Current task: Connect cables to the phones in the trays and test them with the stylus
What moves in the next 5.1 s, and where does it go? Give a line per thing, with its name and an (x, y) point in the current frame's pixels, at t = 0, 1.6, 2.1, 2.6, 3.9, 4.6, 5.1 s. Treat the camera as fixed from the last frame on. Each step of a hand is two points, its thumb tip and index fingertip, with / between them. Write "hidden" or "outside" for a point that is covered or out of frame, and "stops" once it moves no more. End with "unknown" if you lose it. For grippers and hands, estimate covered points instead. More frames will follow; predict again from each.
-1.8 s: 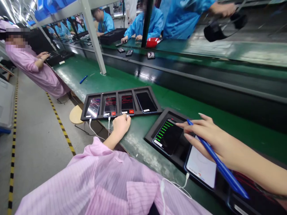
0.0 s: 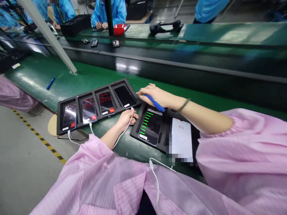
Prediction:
blue stylus: (153, 102) (160, 105) outside (209, 204) (199, 176) outside (271, 159)
white earphone cable: (152, 167) (152, 167) (174, 198) outside (204, 214) outside outside
left hand: (136, 106)/(134, 112) (131, 103)/(131, 110) (169, 154)/(158, 154) (172, 158)/(161, 154) (172, 159)/(167, 169) (238, 198)/(213, 193) (217, 189)/(206, 194)
right hand: (140, 97)/(138, 99) (146, 98)/(148, 101) outside/(274, 201) (188, 180)/(184, 162) (184, 156)/(186, 154) outside (238, 141)/(252, 143)

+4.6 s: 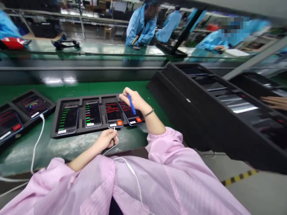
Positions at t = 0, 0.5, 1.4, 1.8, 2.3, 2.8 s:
blue stylus: (131, 104) (126, 103) (122, 106) (122, 106) (123, 106) (138, 96)
white earphone cable: (120, 158) (124, 150) (124, 147) (124, 145) (122, 147) (126, 152)
left hand: (120, 129)/(116, 136) (118, 132)/(115, 139) (118, 129)/(115, 136) (117, 128)/(115, 138) (113, 132)/(111, 134) (125, 163)/(133, 163)
right hand: (118, 97)/(126, 97) (115, 102)/(120, 100) (113, 103)/(118, 103) (113, 103)/(119, 103) (113, 102)/(120, 102) (129, 88)/(134, 90)

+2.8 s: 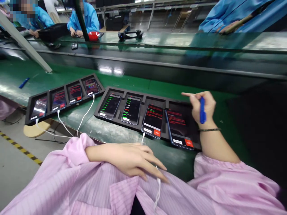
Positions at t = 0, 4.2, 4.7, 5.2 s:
left hand: (150, 180)/(161, 189) (86, 85)/(88, 79) (87, 87)/(89, 81) (89, 99)/(95, 97)

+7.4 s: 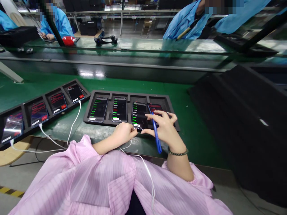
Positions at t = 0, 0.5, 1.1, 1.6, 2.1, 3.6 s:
blue stylus: (156, 133) (192, 128) (196, 124) (180, 115) (180, 115) (139, 99)
white earphone cable: (136, 155) (111, 142) (111, 142) (111, 142) (111, 142) (126, 144)
black foam phone tray: (130, 110) (130, 110) (129, 112) (119, 106) (119, 108) (120, 106)
left hand: (134, 130)/(132, 136) (120, 132)/(121, 130) (83, 121)/(81, 117) (77, 108)/(77, 106) (81, 118)/(78, 114) (130, 118)/(124, 127)
right hand: (141, 126)/(145, 118) (186, 110)/(178, 113) (191, 106)/(181, 113) (168, 100)/(165, 106) (169, 104)/(167, 107) (130, 96)/(132, 99)

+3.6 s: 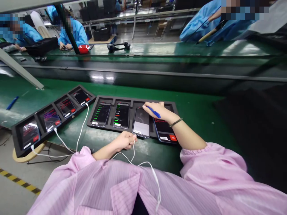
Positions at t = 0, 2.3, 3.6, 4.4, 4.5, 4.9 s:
blue stylus: (153, 111) hidden (161, 144) (162, 141) (162, 140) (158, 139)
white earphone cable: (138, 165) (112, 152) (128, 149) (128, 141) stops
left hand: (142, 134)/(135, 142) (97, 179)/(84, 177) (127, 188)/(118, 183) (136, 162)/(125, 160) (134, 159)/(124, 158) (123, 151)/(119, 165)

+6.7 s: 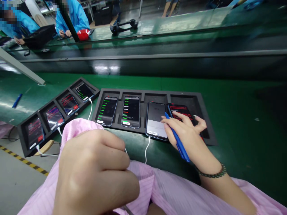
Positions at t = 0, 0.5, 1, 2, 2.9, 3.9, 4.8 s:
blue stylus: (177, 139) (175, 141) (166, 148) (213, 164) (201, 167) (205, 157) (202, 160)
white earphone cable: (146, 156) (146, 156) (146, 157) (151, 195) (144, 179) (138, 173) (140, 180)
left hand: (138, 189)/(146, 189) (134, 197)/(143, 196) (141, 194)/(143, 203) (165, 175)/(149, 164) (152, 140)/(143, 142) (149, 138)/(143, 143) (149, 139)/(143, 143)
right hand: (166, 123)/(161, 122) (162, 127)/(158, 124) (152, 135)/(149, 133) (176, 133)/(175, 128) (165, 137)/(168, 138) (169, 136)/(170, 142) (166, 139)/(169, 146)

